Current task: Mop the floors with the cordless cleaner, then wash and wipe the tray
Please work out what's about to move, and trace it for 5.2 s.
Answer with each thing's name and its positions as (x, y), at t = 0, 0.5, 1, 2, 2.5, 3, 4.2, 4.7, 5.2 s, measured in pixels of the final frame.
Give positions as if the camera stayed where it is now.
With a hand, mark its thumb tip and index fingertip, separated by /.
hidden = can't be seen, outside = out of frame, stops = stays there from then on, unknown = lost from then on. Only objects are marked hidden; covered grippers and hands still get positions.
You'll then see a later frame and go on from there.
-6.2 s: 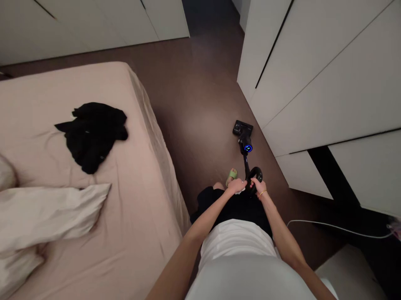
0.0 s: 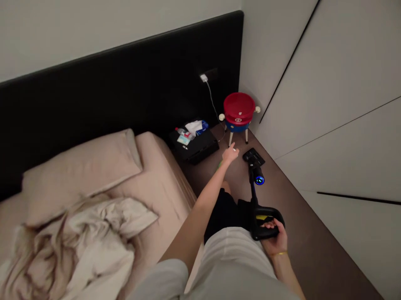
black cordless floor cleaner: (258, 183) (252, 162) (252, 161) (254, 160) (253, 162) (260, 193) (229, 158) (241, 182) (242, 162)
round red trash bin lid: (239, 105) (242, 108) (245, 104) (238, 72) stops
small white tissue: (236, 150) (242, 123) (235, 123) (231, 94) stops
left hand: (238, 150)/(234, 143) (240, 127)/(241, 117) (239, 120)/(238, 116) (237, 98)/(236, 91) (246, 196)/(249, 192) (257, 257)/(272, 250) (244, 186)/(250, 181) (258, 225)/(260, 221) (258, 189)/(260, 186)
right hand: (274, 220)/(276, 228) (246, 200)/(243, 209) unknown

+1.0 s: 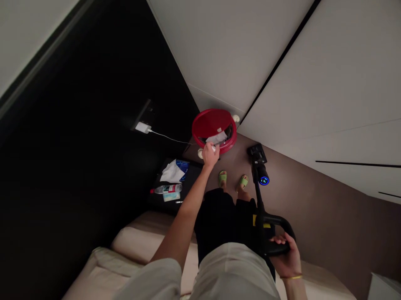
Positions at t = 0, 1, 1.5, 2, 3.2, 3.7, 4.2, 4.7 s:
black cordless floor cleaner: (260, 184) (261, 182) (259, 182) (284, 206) (233, 192) (261, 209) (249, 189) (244, 180)
round red trash bin lid: (212, 125) (185, 99) stops
small white tissue: (214, 148) (191, 124) stops
left hand: (218, 146)/(214, 143) (203, 129)/(197, 122) (277, 223)/(274, 213) (331, 284)/(334, 259) (266, 210)/(268, 200) (307, 246)/(305, 238) (281, 206)/(281, 201) (274, 192)/(273, 188)

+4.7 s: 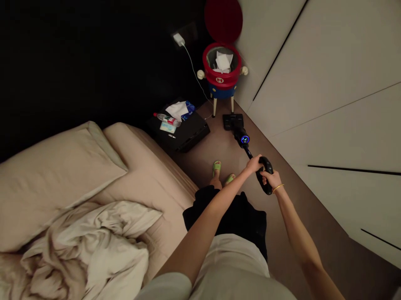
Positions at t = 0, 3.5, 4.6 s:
black cordless floor cleaner: (245, 142) (235, 142) (299, 169)
left hand: (264, 164)/(264, 161) (176, 165)/(197, 169) (291, 116)/(283, 129)

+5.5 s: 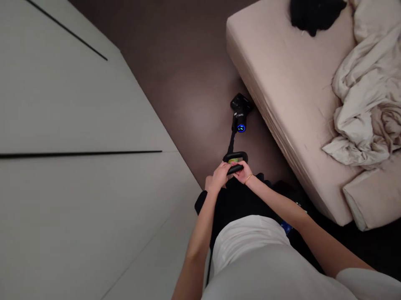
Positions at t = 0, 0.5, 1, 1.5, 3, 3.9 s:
black cordless floor cleaner: (238, 130) (233, 132) (222, 133) (267, 145) (254, 136) (242, 130)
left hand: (227, 175)/(234, 167) (198, 171)/(209, 167) (156, 133)/(170, 140) (223, 129)/(226, 141) (222, 94)/(223, 102) (206, 95)/(210, 101)
right hand: (237, 164)/(235, 162) (214, 165)/(213, 164) (179, 144)/(181, 139) (234, 145)/(236, 143) (227, 105)/(229, 105) (222, 103)/(215, 103)

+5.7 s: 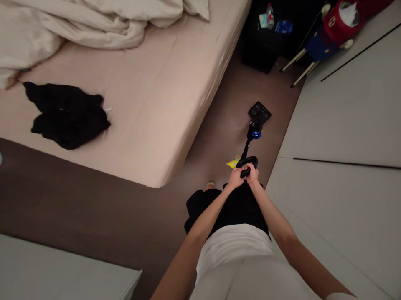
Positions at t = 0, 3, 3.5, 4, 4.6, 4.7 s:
black cordless floor cleaner: (254, 136) outside (199, 268) (228, 232) (251, 247) (264, 257)
left hand: (241, 181)/(244, 175) outside outside (199, 268)/(211, 254) outside outside
right hand: (247, 163)/(248, 167) outside outside (212, 257)/(211, 265) unknown

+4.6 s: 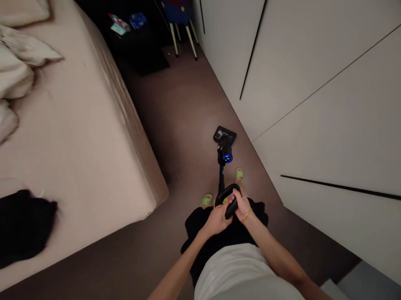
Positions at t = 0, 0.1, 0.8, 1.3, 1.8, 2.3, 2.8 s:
black cordless floor cleaner: (225, 159) (233, 152) (254, 124) (243, 115) (234, 142) (199, 203) (198, 219)
left hand: (230, 218)/(235, 208) (243, 205)/(245, 197) (291, 154)/(284, 147) (266, 144)/(263, 140) (240, 188)/(241, 183) (139, 272)/(154, 259) (122, 248)/(126, 249)

